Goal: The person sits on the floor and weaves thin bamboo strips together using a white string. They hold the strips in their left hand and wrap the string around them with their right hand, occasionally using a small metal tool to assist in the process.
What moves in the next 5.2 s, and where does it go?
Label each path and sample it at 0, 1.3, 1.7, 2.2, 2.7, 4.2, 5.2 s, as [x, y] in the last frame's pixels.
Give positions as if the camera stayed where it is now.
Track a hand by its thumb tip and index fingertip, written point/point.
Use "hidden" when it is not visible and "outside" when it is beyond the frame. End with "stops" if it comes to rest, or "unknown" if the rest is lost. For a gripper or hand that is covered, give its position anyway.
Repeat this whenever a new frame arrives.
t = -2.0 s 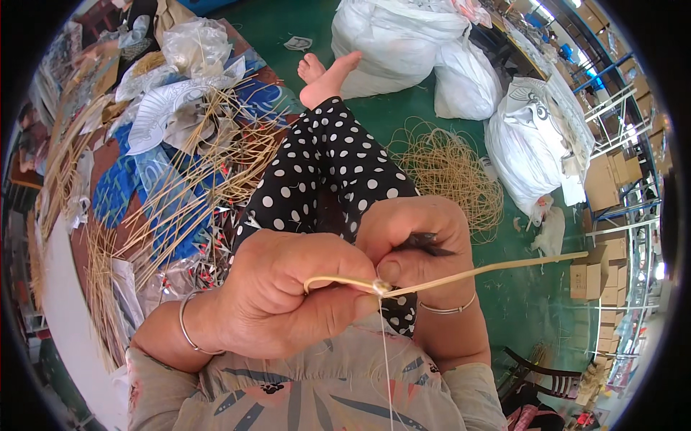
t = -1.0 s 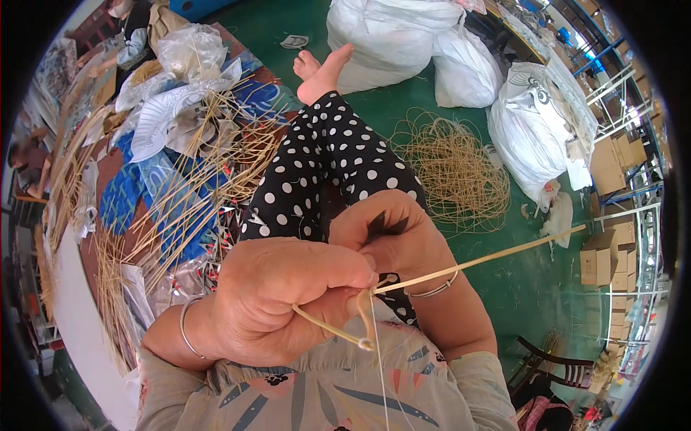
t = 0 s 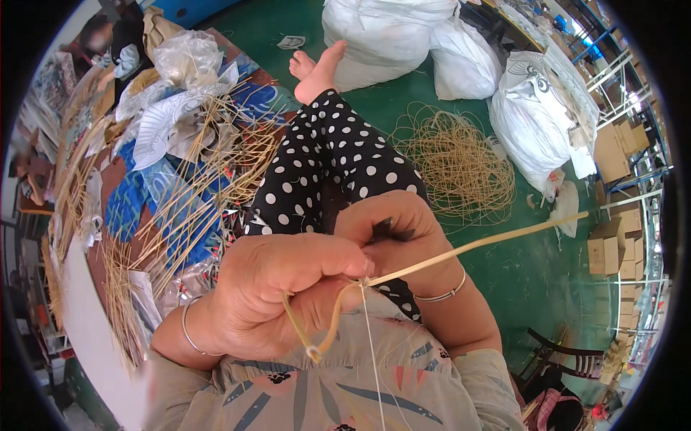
bamboo strip frame: [365, 283] [356, 267] [300, 220] [274, 132] [344, 319] [331, 329] [323, 189]
small purple-handled scissors: [389, 231] hidden hidden [435, 345] hidden hidden [397, 255]
white string: [373, 345] [393, 294] [334, 340] [346, 346] [370, 357] [367, 365] [329, 292]
left hand: [363, 303]/[359, 277] [338, 293]/[342, 268] [275, 241]/[280, 221] [247, 168]/[248, 155] [319, 338]/[329, 309] [308, 331]/[317, 311] [312, 204]/[317, 188]
right hand: [345, 267]/[352, 258] [389, 386]/[389, 348] outside [383, 346]/[396, 329] [289, 215]/[297, 200] [344, 348]/[357, 338] [363, 265]/[386, 209]

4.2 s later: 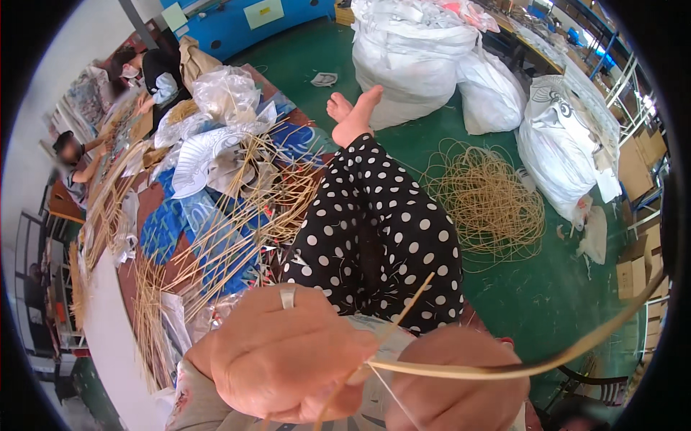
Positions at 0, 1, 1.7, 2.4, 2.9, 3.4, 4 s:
bamboo strip frame: [370, 362] [364, 243] [380, 247] [395, 257] [380, 273] [386, 275] [387, 265]
small purple-handled scissors: hidden [426, 300] [401, 248] [431, 244] [410, 264] [415, 251] [417, 255]
white string: [394, 397] [364, 327] [388, 329] [379, 414] stops
left hand: [351, 363]/[360, 347] [354, 256]/[359, 242] [387, 274]/[385, 241] [378, 252]/[374, 228] [374, 221]/[368, 227] [376, 224]/[379, 222] [345, 217]/[351, 191]
right hand: [378, 379]/[389, 370] [397, 308]/[418, 261] [405, 261]/[421, 231] [407, 235]/[405, 233] [382, 284]/[381, 271] [388, 264]/[383, 259] [396, 249]/[392, 249]

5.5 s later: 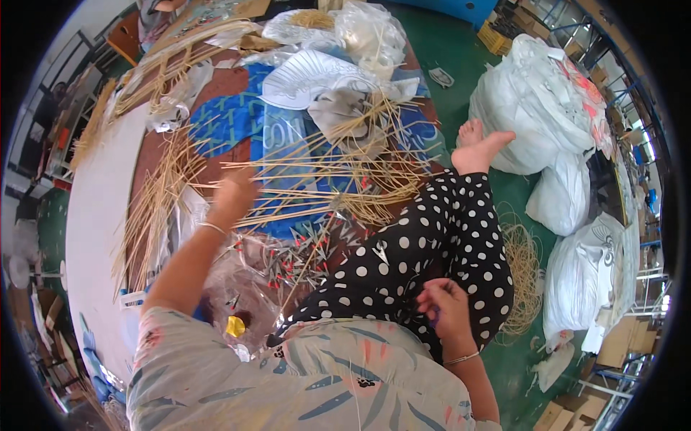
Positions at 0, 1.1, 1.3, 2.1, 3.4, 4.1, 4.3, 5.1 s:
bamboo strip frame with metal clips: hidden hidden hidden hidden [528, 309] [537, 331] [537, 324] [519, 337]
small purple-handled scissors: [434, 312] hidden hidden hidden [545, 345] [540, 353] [535, 351] hidden
white string: [355, 399] [355, 399] [355, 399] [355, 399] hidden hidden hidden outside
left hand: [245, 189]/[244, 182] [331, 162]/[329, 162] [327, 167]/[326, 166] [351, 182]/[346, 171] [476, 300]/[500, 304] [535, 353]/[534, 331] [534, 338]/[537, 330] [505, 336]/[510, 342]
right hand: [431, 287]/[427, 288] [394, 330]/[391, 327] [396, 331]/[391, 325] [396, 323]/[390, 317] [557, 341]/[554, 307] [560, 346]/[553, 326] [554, 343]/[543, 326] outside

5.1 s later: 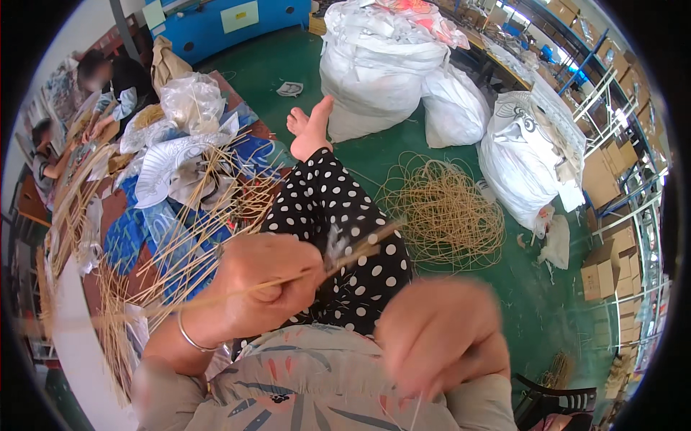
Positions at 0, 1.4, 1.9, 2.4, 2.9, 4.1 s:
bamboo strip frame with metal clips: [333, 267] [336, 321] [339, 371] [341, 347] [333, 248] [357, 355]
small purple-handled scissors: hidden [386, 381] [339, 316] [350, 314] [361, 313] hidden
white string: [417, 409] [345, 392] [319, 429] [330, 410] [353, 255] [396, 412]
left hand: [314, 275]/[317, 278] [309, 343]/[313, 339] [309, 376]/[313, 373] [316, 344]/[324, 343] [322, 262]/[322, 258] [325, 376]/[319, 369]
right hand: [423, 395]/[408, 391] [358, 337]/[356, 340] [338, 353]/[339, 356] [333, 302]/[326, 303] [301, 347]/[306, 328] [348, 390]/[355, 380]

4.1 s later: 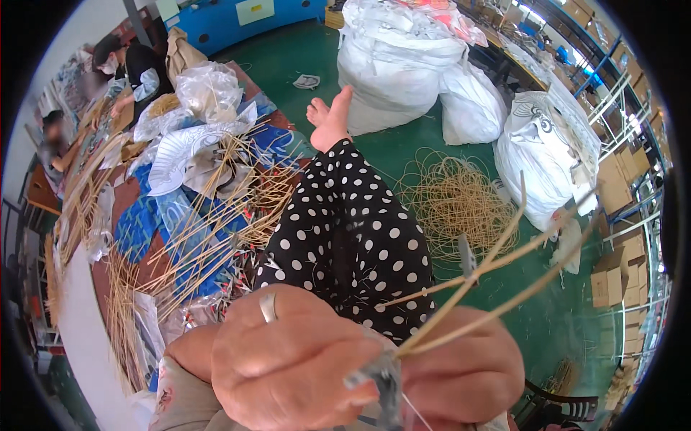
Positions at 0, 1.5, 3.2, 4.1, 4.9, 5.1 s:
bamboo strip frame with metal clips: [399, 351] [380, 256] [339, 220] [348, 235] [342, 243] [341, 244]
small purple-handled scissors: hidden [412, 299] hidden [444, 283] [348, 270] [347, 269]
white string: [417, 412] [385, 353] hidden hidden hidden hidden
left hand: [363, 375]/[359, 367] [360, 289]/[361, 287] [310, 241]/[323, 229] [322, 270]/[328, 239] [318, 300]/[321, 248] [320, 290]/[322, 247]
right hand: [380, 389]/[389, 378] [367, 284]/[376, 280] [418, 247]/[440, 218] [402, 304]/[432, 241] [347, 294]/[349, 260] [345, 295]/[348, 262]

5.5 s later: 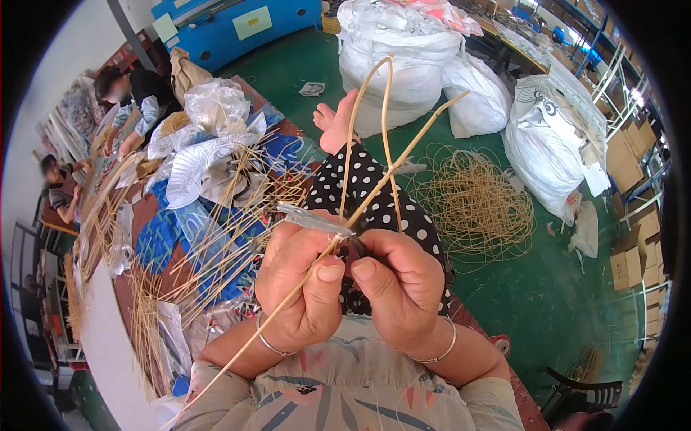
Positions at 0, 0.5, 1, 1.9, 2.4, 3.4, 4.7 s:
bamboo strip frame with metal clips: [348, 225] [349, 225] [349, 224] [333, 207] [332, 220] [345, 239] [103, 268]
small purple-handled scissors: [356, 248] [358, 247] [357, 247] [436, 251] [435, 217] [419, 250] hidden
left hand: [333, 272]/[333, 230] [335, 271]/[335, 227] [334, 270]/[332, 228] [307, 235]/[316, 219] [285, 233]/[306, 222] [358, 244]/[359, 229] [335, 349]/[346, 346]
right hand: [354, 267]/[354, 250] [355, 264]/[351, 252] [353, 266]/[350, 252] [408, 272]/[416, 228] [426, 222]/[408, 208] [385, 243]/[383, 232] [427, 388]/[377, 379]

